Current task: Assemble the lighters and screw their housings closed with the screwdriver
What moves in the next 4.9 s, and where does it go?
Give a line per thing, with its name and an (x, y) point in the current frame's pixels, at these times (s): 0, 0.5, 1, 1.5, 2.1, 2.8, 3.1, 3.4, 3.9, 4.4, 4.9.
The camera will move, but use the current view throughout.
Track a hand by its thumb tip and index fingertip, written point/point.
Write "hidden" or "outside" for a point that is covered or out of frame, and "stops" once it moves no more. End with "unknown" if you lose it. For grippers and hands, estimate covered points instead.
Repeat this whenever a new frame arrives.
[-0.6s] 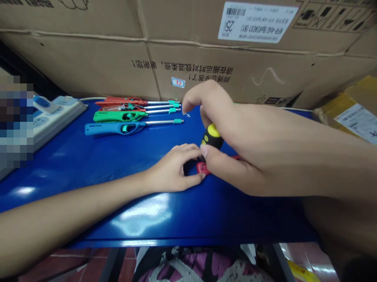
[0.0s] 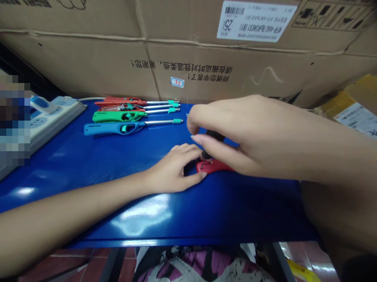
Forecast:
black and yellow screwdriver: (211, 141) (211, 142) (204, 141) (208, 139) (205, 133) (207, 134) (209, 133) (210, 134) (214, 134) (216, 120) (228, 152)
red utility lighter: (217, 166) (209, 168) (207, 166) (202, 168) (213, 162) (215, 162) (218, 162) (215, 162) (221, 161) (228, 161) (228, 163)
left hand: (205, 174)/(207, 163) (205, 174)/(208, 163) (202, 174)/(206, 161) (202, 173)/(205, 160) (202, 170)/(202, 164) (201, 169)/(201, 164) (201, 169)/(202, 164) (201, 170)/(201, 164) (201, 170)/(202, 164) (201, 170)/(200, 166) (200, 165)/(203, 169)
right hand: (202, 141)/(201, 136) (199, 143)/(199, 130) (204, 145)/(191, 134) (195, 145)/(189, 116) (201, 131)/(191, 116) (200, 132)/(196, 122) (208, 127)/(200, 119) (210, 128)/(195, 115) (196, 133)/(195, 115) (205, 96)/(216, 104) (227, 119)/(231, 133)

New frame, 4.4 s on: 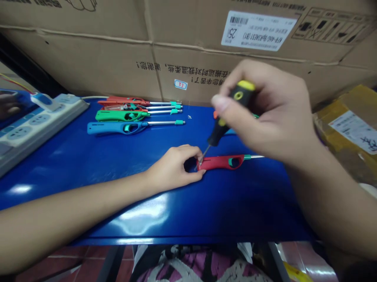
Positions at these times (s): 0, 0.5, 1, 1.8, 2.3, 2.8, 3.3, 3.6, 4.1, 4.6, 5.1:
black and yellow screwdriver: (223, 124) (229, 153) (232, 149) (231, 150) (230, 150) (230, 150) (229, 150) (230, 150) (229, 149) (220, 130) (215, 144)
red utility lighter: (229, 162) (229, 165) (232, 163) (231, 163) (231, 162) (232, 162) (232, 162) (232, 162) (232, 162) (237, 162) (213, 161)
left hand: (202, 171)/(202, 166) (202, 166)/(205, 169) (204, 165)/(200, 168) (205, 164)/(198, 165) (207, 162)/(195, 164) (188, 112)/(187, 113) (192, 112)/(193, 111) (192, 111)/(193, 111) (192, 111)/(193, 112) (238, 180)/(227, 159) (207, 178)/(206, 166)
right hand: (214, 102)/(223, 109) (230, 122)/(232, 135) (236, 120)/(238, 134) (235, 121)/(237, 133) (236, 121)/(237, 132) (236, 120)/(237, 133) (236, 121)/(237, 133) (236, 121)/(237, 133) (236, 120)/(237, 132) (233, 130)/(232, 129) (226, 144)/(221, 144)

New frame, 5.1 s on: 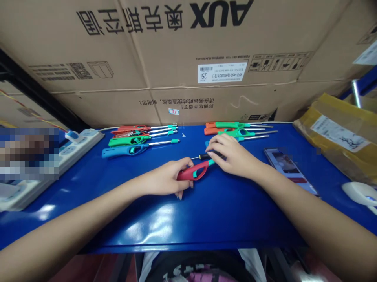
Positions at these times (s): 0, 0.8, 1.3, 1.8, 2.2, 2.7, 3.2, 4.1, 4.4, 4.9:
red utility lighter: (198, 171) (187, 187) (186, 186) (186, 188) (186, 189) (189, 187) (185, 188) (175, 171) (186, 176) (194, 166)
left hand: (194, 186)/(194, 176) (191, 198)/(192, 200) (186, 197)/(187, 198) (183, 199)/(184, 200) (183, 201)/(186, 202) (189, 202)/(187, 198) (200, 197)/(191, 197) (188, 175)/(183, 180) (195, 175)/(198, 177) (195, 181)/(194, 177)
right hand: (210, 156)/(207, 156) (198, 189)/(200, 194) (196, 188)/(206, 190) (197, 189)/(207, 192) (197, 190)/(207, 193) (200, 186)/(209, 189) (193, 189)/(201, 192) (205, 161)/(205, 170) (199, 152)/(197, 158) (210, 143)/(206, 152)

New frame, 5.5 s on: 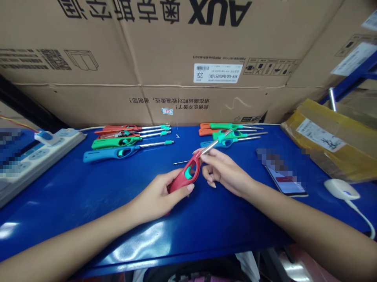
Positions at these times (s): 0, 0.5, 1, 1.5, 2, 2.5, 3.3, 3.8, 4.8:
black and yellow screwdriver: (185, 162) (185, 162) (185, 162) (185, 162) (185, 162) (185, 162) (197, 160) (208, 157) (199, 169)
red utility lighter: (191, 170) (192, 179) (193, 185) (194, 185) (193, 186) (178, 164) (131, 159) (134, 157) (126, 160)
blue utility lighter: (227, 143) (227, 143) (227, 143) (227, 143) (227, 143) (227, 143) (227, 143) (227, 143) (219, 157)
left hand: (196, 185)/(196, 182) (202, 195)/(199, 185) (204, 199)/(203, 191) (202, 192)/(203, 190) (204, 195)/(201, 189) (179, 179)/(178, 174) (118, 165)/(123, 158) (139, 162)/(141, 155) (138, 165)/(143, 154)
right hand: (198, 156)/(195, 156) (187, 174)/(191, 171) (192, 175)/(191, 172) (197, 179)/(192, 171) (189, 182)/(189, 169) (192, 174)/(189, 165) (208, 165)/(199, 157) (214, 160)/(210, 158) (201, 175)/(201, 173)

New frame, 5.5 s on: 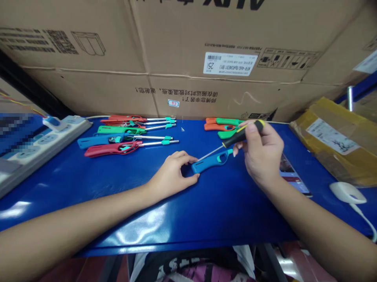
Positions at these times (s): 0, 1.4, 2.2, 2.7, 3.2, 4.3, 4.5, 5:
black and yellow screwdriver: (229, 143) (202, 149) (196, 143) (196, 147) (196, 144) (195, 145) (198, 146) (198, 144)
blue utility lighter: (220, 157) (211, 160) (215, 161) (213, 163) (206, 164) (202, 166) (212, 162) (209, 163)
right hand: (244, 126)/(241, 129) (199, 144)/(217, 145) (182, 137)/(203, 139) (189, 136)/(193, 140) (193, 137)/(192, 134) (192, 146)/(186, 144) (191, 137)/(190, 139) (193, 138)/(182, 125)

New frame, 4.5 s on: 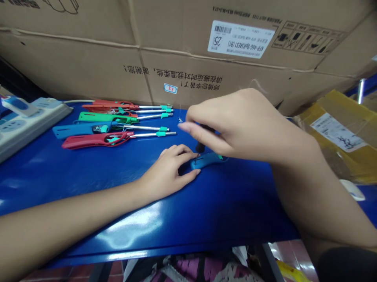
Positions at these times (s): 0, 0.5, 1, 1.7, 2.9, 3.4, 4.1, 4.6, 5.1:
blue utility lighter: (215, 158) (212, 159) (207, 161) (199, 165) (213, 159) (205, 162) (201, 164) (207, 161) (205, 162)
left hand: (199, 171)/(202, 157) (199, 171)/(202, 157) (198, 171)/(201, 157) (198, 171)/(202, 156) (197, 171)/(202, 158) (198, 169)/(197, 163) stops
right hand: (194, 128)/(191, 130) (198, 129)/(182, 112) (191, 136)/(191, 133) (188, 143)/(182, 123) (193, 129)/(197, 126) (197, 133)/(191, 127) (192, 138)/(187, 124) (194, 141)/(189, 131) (197, 136)/(192, 125)

